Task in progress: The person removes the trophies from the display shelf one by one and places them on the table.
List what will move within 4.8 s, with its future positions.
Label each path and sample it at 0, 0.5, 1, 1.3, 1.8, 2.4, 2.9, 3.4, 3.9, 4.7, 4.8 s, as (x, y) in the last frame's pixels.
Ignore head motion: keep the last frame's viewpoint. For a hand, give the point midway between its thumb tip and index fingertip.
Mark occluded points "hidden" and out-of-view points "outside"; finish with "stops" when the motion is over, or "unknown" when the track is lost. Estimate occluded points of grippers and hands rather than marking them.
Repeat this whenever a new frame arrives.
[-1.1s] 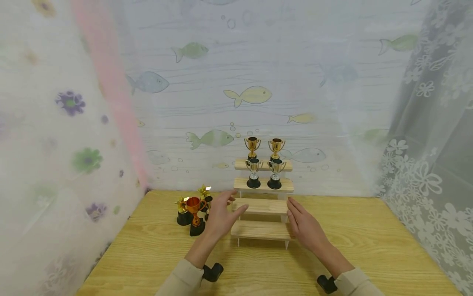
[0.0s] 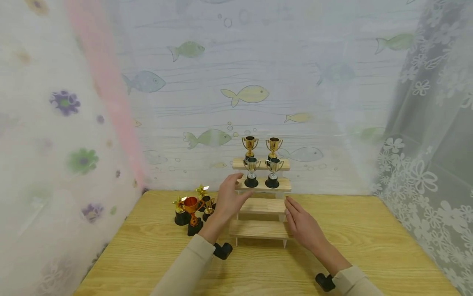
small silver trophy cup with black base: (251, 173) (251, 173) (251, 172) (251, 172) (250, 172) (249, 172) (246, 172) (245, 173) (246, 176) (245, 181) (245, 182)
left hand: (248, 181) (250, 178) (251, 178) (252, 179) (252, 180) (251, 179) (248, 180) (248, 182) (248, 184) (247, 190) (247, 191)

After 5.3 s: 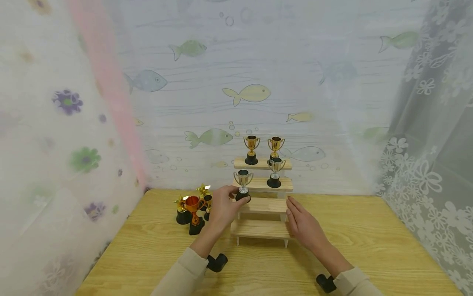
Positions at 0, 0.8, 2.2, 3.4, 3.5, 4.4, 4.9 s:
small silver trophy cup with black base: (243, 185) (236, 193) (226, 213) (217, 226) (218, 227) (220, 229) (220, 231)
left hand: (245, 194) (238, 201) (226, 221) (218, 233) (218, 233) (217, 237) (216, 237)

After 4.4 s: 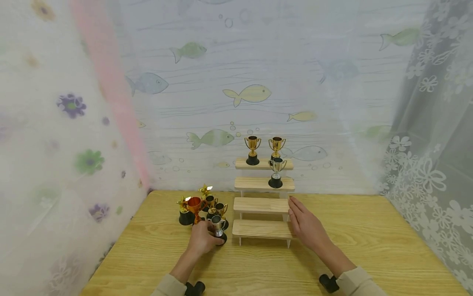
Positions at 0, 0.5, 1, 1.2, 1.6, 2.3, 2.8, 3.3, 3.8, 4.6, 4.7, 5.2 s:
left hand: (219, 237) (218, 237) (217, 236) (215, 232) (211, 222) (231, 204) (248, 196) (256, 189) (265, 183) (272, 179) stops

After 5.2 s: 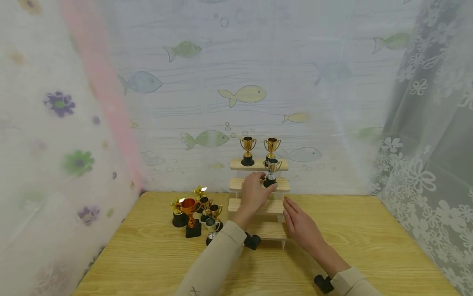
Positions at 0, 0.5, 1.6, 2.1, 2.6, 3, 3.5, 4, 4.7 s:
small silver trophy cup with black base: (271, 173) (271, 173) (267, 174) (266, 174) (264, 176) (263, 177) (261, 179) (260, 181) (255, 187)
left hand: (269, 180) (270, 180) (267, 179) (266, 181) (265, 183) (264, 186) (263, 188) (262, 190) (258, 196)

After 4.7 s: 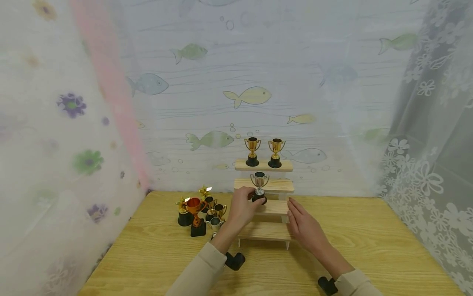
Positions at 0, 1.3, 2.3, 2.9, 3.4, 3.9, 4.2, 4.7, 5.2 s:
small silver trophy cup with black base: (259, 187) (252, 202) (245, 216) (239, 227) (232, 235) (228, 244) (228, 247) (230, 251) (229, 251)
left hand: (262, 196) (254, 211) (246, 224) (241, 235) (233, 243) (229, 253) (229, 255) (229, 260) (227, 257)

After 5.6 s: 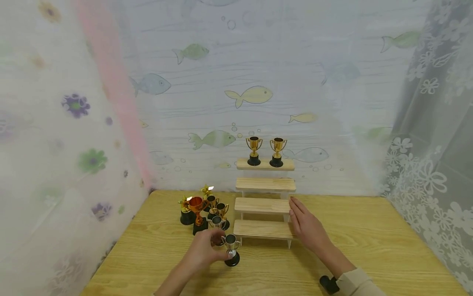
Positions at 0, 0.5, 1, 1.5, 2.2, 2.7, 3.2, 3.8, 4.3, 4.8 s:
left hand: (229, 246) (234, 235) (241, 217) (241, 192) (248, 164) (249, 156) (251, 157) stops

